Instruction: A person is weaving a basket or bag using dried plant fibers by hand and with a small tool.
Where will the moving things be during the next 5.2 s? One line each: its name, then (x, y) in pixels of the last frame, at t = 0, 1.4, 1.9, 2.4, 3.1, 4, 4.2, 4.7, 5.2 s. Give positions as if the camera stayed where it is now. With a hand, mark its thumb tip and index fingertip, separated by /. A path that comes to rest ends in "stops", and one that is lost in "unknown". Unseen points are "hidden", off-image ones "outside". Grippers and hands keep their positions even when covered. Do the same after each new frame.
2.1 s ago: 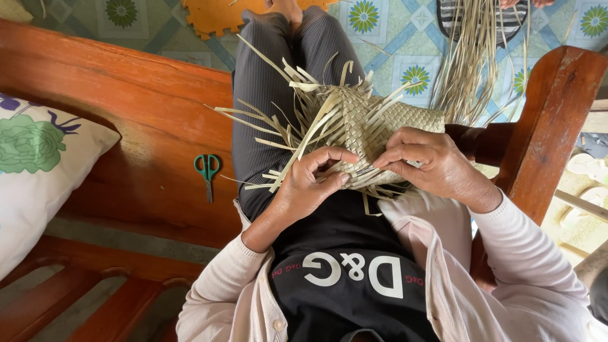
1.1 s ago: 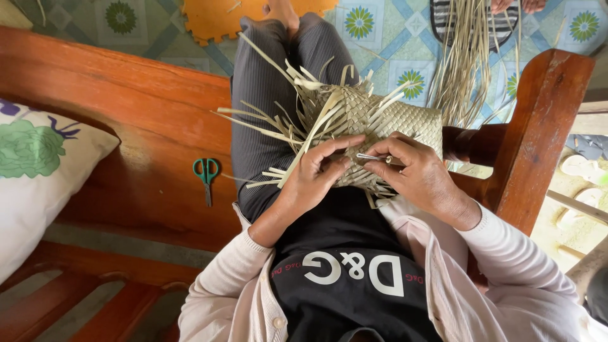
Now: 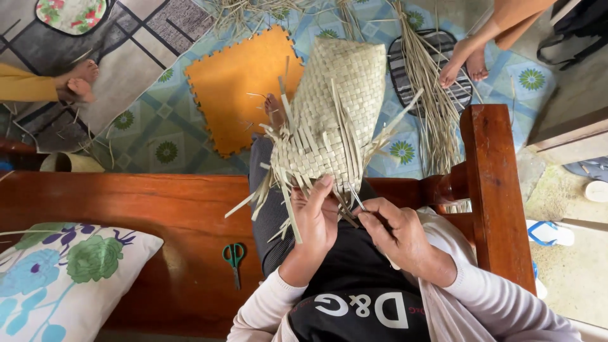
partly woven straw bag: (333, 116) (332, 120) (332, 121) (334, 124) (334, 127) (362, 161) (347, 150) (336, 133) (343, 130)
small metal weaving tool: (358, 200) (362, 199) (362, 197) (361, 196) (362, 196) (395, 202) (382, 196) (370, 210) (369, 208)
left hand: (331, 182)/(315, 185) (352, 185)/(332, 199) (356, 185)/(339, 196) (348, 181)/(332, 183) (351, 188)/(315, 178) (361, 208)/(353, 208) (353, 197)/(349, 212) (355, 198)/(351, 218) (357, 196)/(350, 211)
right hand: (365, 215)/(358, 214) (373, 212)/(355, 218) (372, 210)/(355, 215) (369, 211)/(353, 215) (371, 210)/(354, 216) (383, 212)/(382, 204) (391, 202)/(381, 202) (384, 221)/(380, 220) (384, 219)/(379, 218)

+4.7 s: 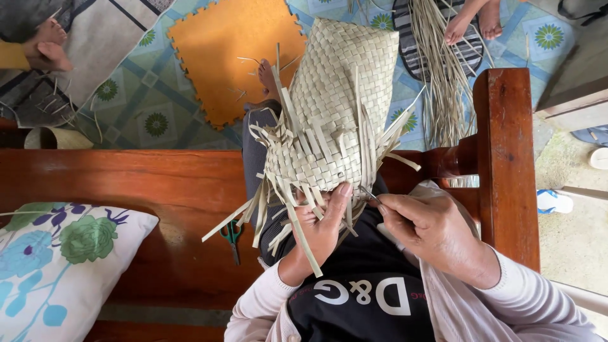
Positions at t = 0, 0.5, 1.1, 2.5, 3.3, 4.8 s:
partly woven straw bag: (333, 109) (340, 105) (351, 125) (333, 165) (335, 167) (324, 124)
small metal weaving tool: (371, 195) (369, 192) (400, 181) (364, 174) (360, 179) (348, 206)
left hand: (354, 184)/(349, 204) (356, 181)/(349, 197) (356, 178)/(343, 148) (314, 208)/(300, 167) (319, 205)/(308, 180) (331, 204)/(317, 191)
right hand: (385, 206)/(381, 205) (385, 204)/(380, 203) (409, 194)/(408, 178) (355, 188)/(359, 179) (354, 189)/(358, 180) (358, 213)/(347, 227)

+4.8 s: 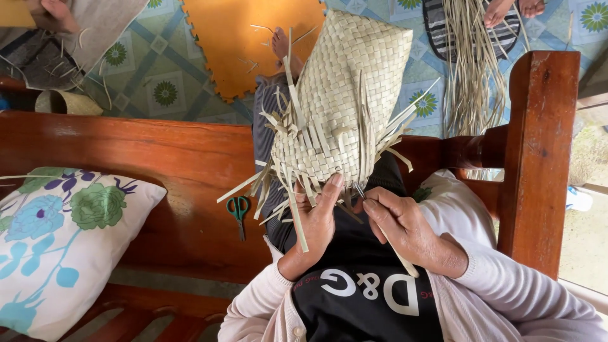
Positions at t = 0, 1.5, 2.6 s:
left hand: (342, 189)/(329, 174) (340, 184)/(321, 176) (332, 173)/(319, 174)
right hand: (371, 202)/(358, 215) (374, 192)/(359, 208) (369, 200)/(370, 211)

